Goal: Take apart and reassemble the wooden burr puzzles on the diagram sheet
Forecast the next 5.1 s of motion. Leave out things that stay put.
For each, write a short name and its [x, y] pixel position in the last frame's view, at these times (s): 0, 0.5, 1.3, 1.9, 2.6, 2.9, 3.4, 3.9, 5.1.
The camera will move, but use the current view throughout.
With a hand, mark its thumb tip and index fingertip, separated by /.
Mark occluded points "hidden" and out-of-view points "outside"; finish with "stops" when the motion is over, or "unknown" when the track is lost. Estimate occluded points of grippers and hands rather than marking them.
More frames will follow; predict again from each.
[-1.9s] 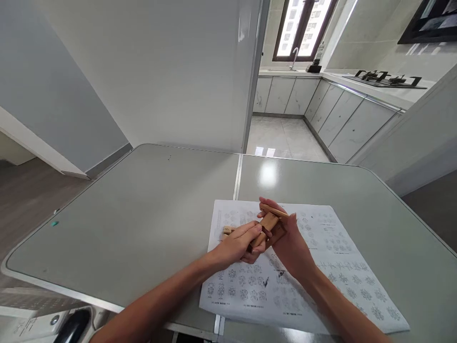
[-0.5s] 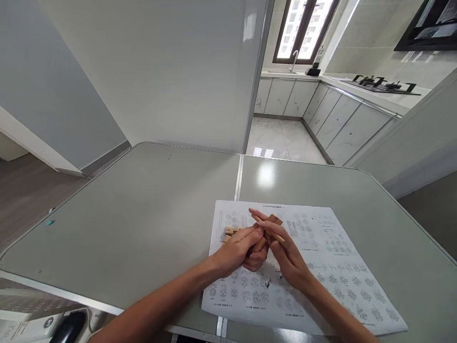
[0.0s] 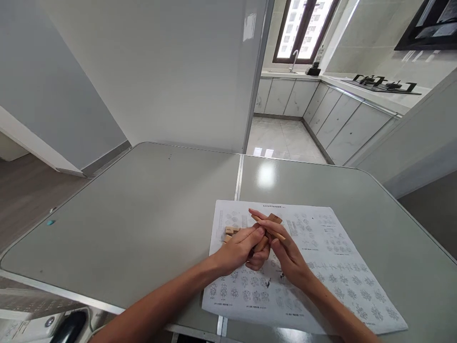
dark wooden burr puzzle: [268, 226] [265, 224] [249, 206] [248, 204] [245, 204] [251, 208] [254, 210] [258, 214] [262, 214]
flat dark wooden notched piece: hidden hidden [275, 230] [273, 230] [276, 212] [272, 213] [269, 218] [262, 218] [256, 213]
left hand: [269, 228]/[257, 250] [264, 223]/[259, 242] [250, 209]/[254, 217] [249, 208]/[252, 216] [245, 206]/[250, 216] [250, 210]/[254, 221] [254, 213]/[255, 225] [256, 217]/[260, 233] [265, 233]/[262, 233]
right hand: [274, 238]/[259, 224] [262, 244]/[269, 207] [283, 209]/[276, 207] [279, 212]/[276, 201] [288, 209]/[282, 216] [282, 215]/[275, 218] [277, 217]/[270, 220] [272, 220]/[266, 223] [271, 219]/[265, 217]

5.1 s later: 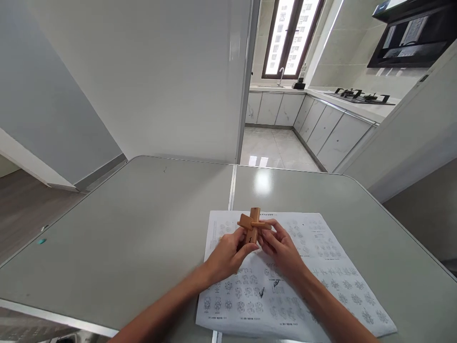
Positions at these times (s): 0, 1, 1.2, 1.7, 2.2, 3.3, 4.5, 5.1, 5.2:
dark wooden burr puzzle: [253, 224] [295, 206] [304, 207] stops
light wooden burr puzzle: [233, 261] [233, 261] [233, 261] [233, 261] [236, 249] [255, 234] [258, 231] [259, 240] [254, 235]
left hand: [258, 243]/[255, 243] [223, 206]/[226, 217] [225, 208]/[227, 218] [231, 249]/[231, 229] [224, 262]/[228, 228] [230, 242]/[243, 230] [239, 235]/[239, 224] [245, 241]/[244, 237] [242, 234]/[239, 233]
right hand: [263, 228]/[258, 227] [291, 210]/[292, 215] [299, 208]/[297, 211] [276, 213]/[273, 220] [243, 264]/[241, 229] [250, 245]/[247, 238] [260, 232]/[246, 225] [256, 234]/[246, 237] [258, 228]/[250, 232]

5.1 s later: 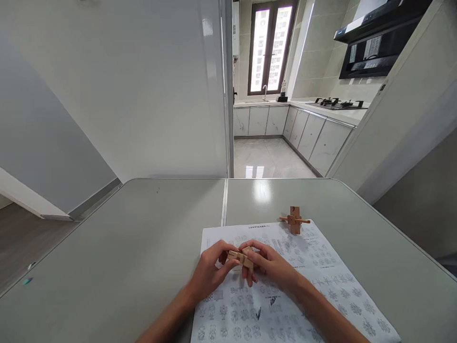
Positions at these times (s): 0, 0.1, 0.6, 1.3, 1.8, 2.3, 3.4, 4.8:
light wooden burr puzzle: [243, 258] [238, 253] [237, 247] [239, 251] [238, 254] [238, 253] [238, 254] [234, 250]
left hand: [237, 259]/[237, 254] [234, 252]/[233, 251] [231, 242]/[231, 234] [246, 267]/[238, 233] [247, 269]/[240, 240] [247, 272]/[241, 243] [249, 277]/[241, 245] [244, 264]/[233, 235]
right hand: [247, 251]/[239, 254] [249, 244]/[243, 249] [253, 243]/[243, 245] [246, 254]/[239, 246] [248, 250]/[241, 249] [247, 251]/[243, 251] [249, 249]/[245, 247] [249, 253]/[241, 245]

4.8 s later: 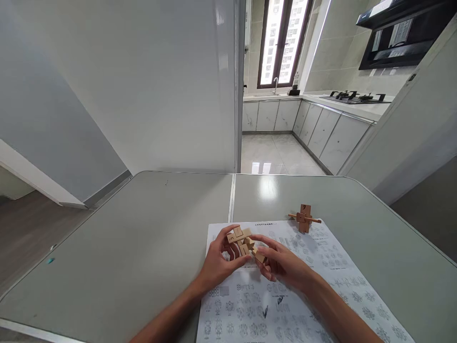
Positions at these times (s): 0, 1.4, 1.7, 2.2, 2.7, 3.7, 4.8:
light wooden burr puzzle: [241, 243] [254, 258] [251, 254] [248, 250] [249, 252] [286, 221] [283, 220]
left hand: [251, 257]/[240, 228] [261, 284]/[259, 246] [260, 279]/[255, 242] [257, 272]/[251, 238] [258, 273]/[252, 236] [247, 247]/[244, 232] [245, 243]/[246, 244]
right hand: [257, 246]/[248, 239] [254, 265]/[242, 257] [259, 249]/[244, 252] [257, 244]/[258, 256] [257, 243]/[262, 261] [285, 222]/[284, 222] [263, 230]/[262, 239]

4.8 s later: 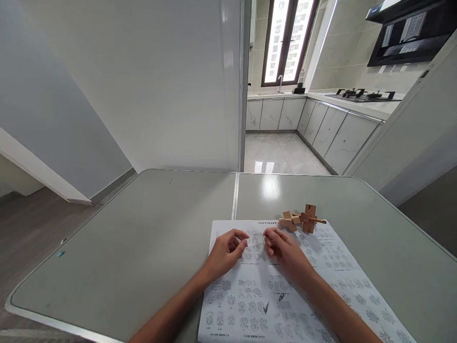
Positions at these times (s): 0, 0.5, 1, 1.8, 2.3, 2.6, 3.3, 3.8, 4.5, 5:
dark wooden burr puzzle: [309, 219] [309, 219] [309, 215] [306, 215] [307, 214] [309, 212] [255, 241] [249, 248] [249, 247] [245, 244]
left hand: [249, 241]/[249, 242] [248, 241]/[250, 244] [249, 241]/[250, 245] [249, 242]/[250, 245] [247, 243]/[250, 247] [248, 243]/[249, 246] [258, 274]/[246, 225] [257, 277]/[250, 229] [259, 278]/[249, 230] [256, 266]/[245, 227]
right hand: [267, 229]/[265, 238] [279, 221]/[278, 240] [300, 212]/[298, 229] [301, 210]/[305, 227] [304, 211]/[303, 220] [306, 211]/[305, 219] [260, 248]/[257, 254] [257, 255]/[255, 261] [258, 251]/[259, 259] [261, 239]/[257, 246]

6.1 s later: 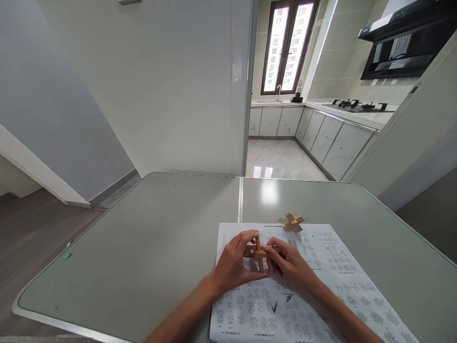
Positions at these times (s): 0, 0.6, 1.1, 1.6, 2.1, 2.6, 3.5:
dark wooden burr puzzle: [259, 253] [260, 254] [261, 251] [261, 246] [268, 235] [271, 230] [264, 240]
flat dark wooden notched piece: [261, 254] [262, 256] [263, 251] [264, 254] [264, 258] [238, 231] [238, 236]
left hand: [270, 280]/[261, 236] [271, 282]/[261, 237] [273, 283]/[263, 237] [270, 274]/[268, 253] [266, 263]/[268, 259] [240, 231]/[242, 230] [237, 230]/[240, 222]
right hand: [266, 247]/[268, 258] [267, 245]/[277, 261] [268, 242]/[274, 258] [269, 240]/[273, 257] [276, 231]/[275, 247] [281, 228]/[281, 245] [273, 235]/[276, 253]

